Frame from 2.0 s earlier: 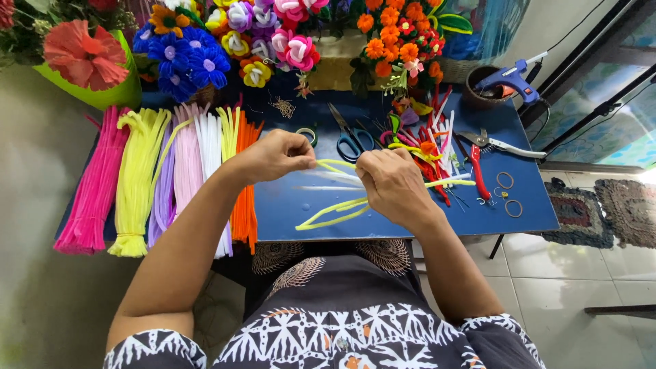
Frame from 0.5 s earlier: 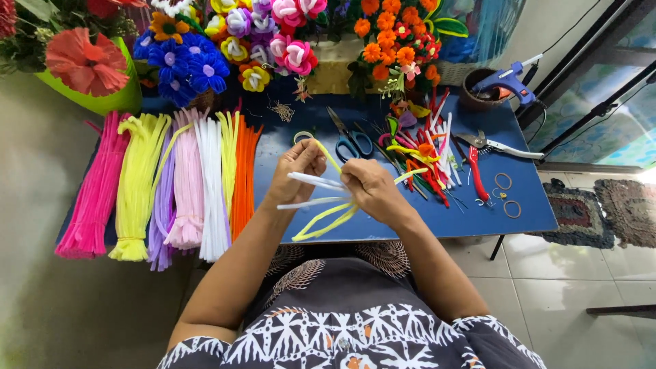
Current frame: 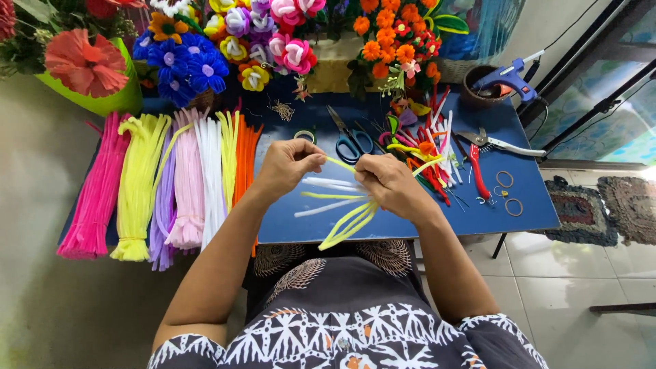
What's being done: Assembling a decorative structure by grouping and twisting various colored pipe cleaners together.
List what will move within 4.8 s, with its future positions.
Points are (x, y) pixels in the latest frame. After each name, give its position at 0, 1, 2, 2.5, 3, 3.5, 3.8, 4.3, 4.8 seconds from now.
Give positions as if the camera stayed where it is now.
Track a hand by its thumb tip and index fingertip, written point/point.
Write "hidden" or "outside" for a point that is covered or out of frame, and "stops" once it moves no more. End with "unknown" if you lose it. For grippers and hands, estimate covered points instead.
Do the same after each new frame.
yellow, white and orange pipe cleaner bundle: (363, 194) (364, 195) (350, 203) (359, 202) (358, 204) (351, 204) (364, 205) (353, 201) (354, 199)
left hand: (327, 158)/(325, 157) (331, 148)/(330, 155) (329, 151)/(332, 157) (328, 161)/(327, 164) (332, 171)/(329, 163) (328, 165)/(329, 170) (335, 182)/(333, 177) (333, 161)/(332, 163) (332, 168)/(331, 165)
right hand: (359, 172)/(364, 181) (361, 175)/(361, 185) (346, 180)/(346, 189) (353, 180)/(357, 188) (352, 183)/(355, 191) (341, 184)/(345, 190) (352, 184)/(360, 192) (343, 180)/(344, 187) (350, 186)/(356, 190)

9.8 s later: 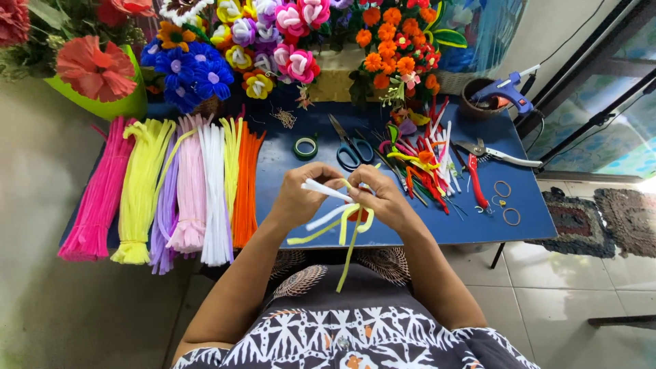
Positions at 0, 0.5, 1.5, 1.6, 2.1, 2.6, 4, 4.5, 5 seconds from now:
yellow, white and orange pipe cleaner bundle: (352, 206) (343, 196) (355, 168) (354, 167) (338, 174) (338, 169) stops
left hand: (344, 180)/(341, 176) (339, 164)/(339, 168) (331, 178)/(330, 157) (342, 195)/(325, 162) (351, 174)/(343, 161) (347, 167)/(346, 169) (349, 169)/(349, 174) (346, 168)/(349, 170) (342, 164)/(345, 165)
right hand: (349, 189)/(352, 194) (340, 178)/(345, 184) (373, 139)/(373, 136) (375, 139)/(375, 138) (353, 154)/(353, 158) (360, 156)/(356, 161) (356, 171)/(360, 176) (354, 161)/(353, 177) (350, 158)/(349, 170)

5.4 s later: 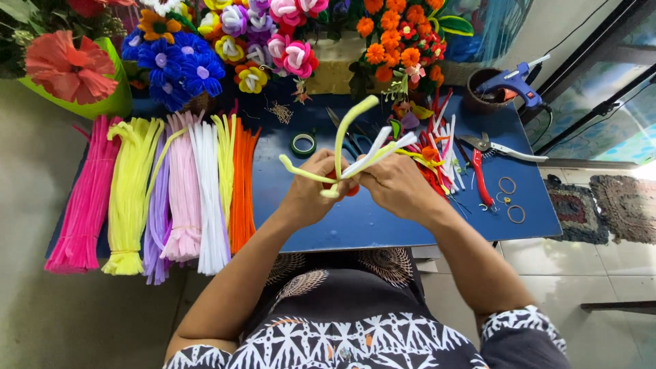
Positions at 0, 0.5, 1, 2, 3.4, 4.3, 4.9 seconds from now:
yellow, white and orange pipe cleaner bundle: (342, 176) (338, 168) (341, 164) (346, 167) (347, 178) (346, 150) (348, 147)
left hand: (348, 179)/(348, 175) (353, 173)/(349, 169) (348, 168)/(347, 163) (353, 171)/(349, 161) (346, 180)/(350, 168) (353, 153)/(346, 130) (351, 154)/(340, 129)
right hand: (353, 173)/(362, 180) (349, 160)/(351, 173) (353, 169)/(361, 169) (352, 171)/(357, 170) (349, 177)/(353, 181) (356, 146)/(367, 155) (363, 151)/(360, 147)

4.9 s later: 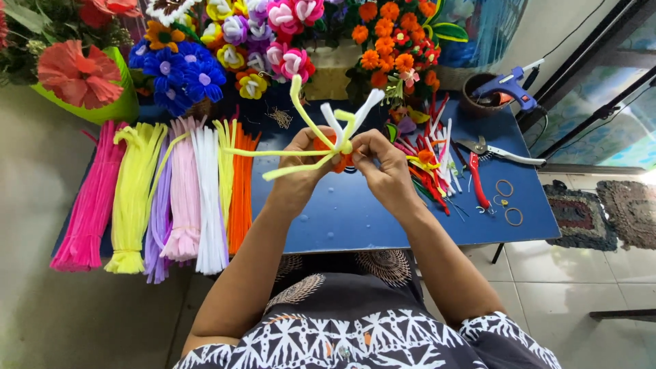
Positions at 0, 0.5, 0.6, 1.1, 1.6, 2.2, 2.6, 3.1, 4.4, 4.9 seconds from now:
yellow, white and orange pipe cleaner bundle: (339, 150) (335, 160) (338, 165) (339, 164) (341, 168) (349, 172) (348, 176) (342, 175) (339, 173) (335, 172)
left hand: (342, 156)/(332, 132) (347, 164)/(346, 153) (348, 163)/(347, 157) (350, 168)/(352, 150) (344, 175)/(347, 159) (348, 174)/(355, 153) (349, 178)/(353, 155) (351, 175)/(352, 150) (348, 177)/(344, 147) (339, 174)/(341, 163)
right hand: (355, 153)/(350, 150) (355, 160)/(352, 158) (355, 159)/(352, 159) (352, 160)/(359, 166) (349, 167)/(354, 168) (354, 174)/(355, 169) (349, 172)/(350, 170) stops

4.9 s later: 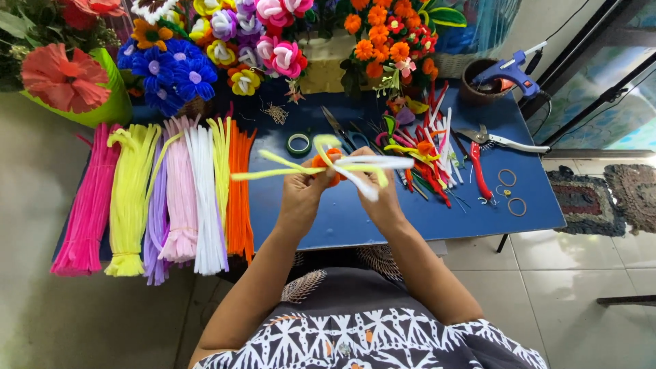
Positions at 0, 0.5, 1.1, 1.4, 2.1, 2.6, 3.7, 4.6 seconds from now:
left hand: (335, 169)/(337, 158) (328, 170)/(333, 167) (333, 178)/(335, 172) (327, 180)/(331, 174) (325, 173)/(331, 166) (333, 175)/(335, 168) (335, 180)/(335, 169) (342, 182)/(340, 174)
right hand: (345, 164)/(345, 166) (341, 171)/(340, 175) (338, 186)/(335, 180) (343, 182)/(340, 182) (341, 180)/(342, 184) (342, 176)/(342, 175) (343, 181)/(340, 182) (348, 182)/(346, 184)

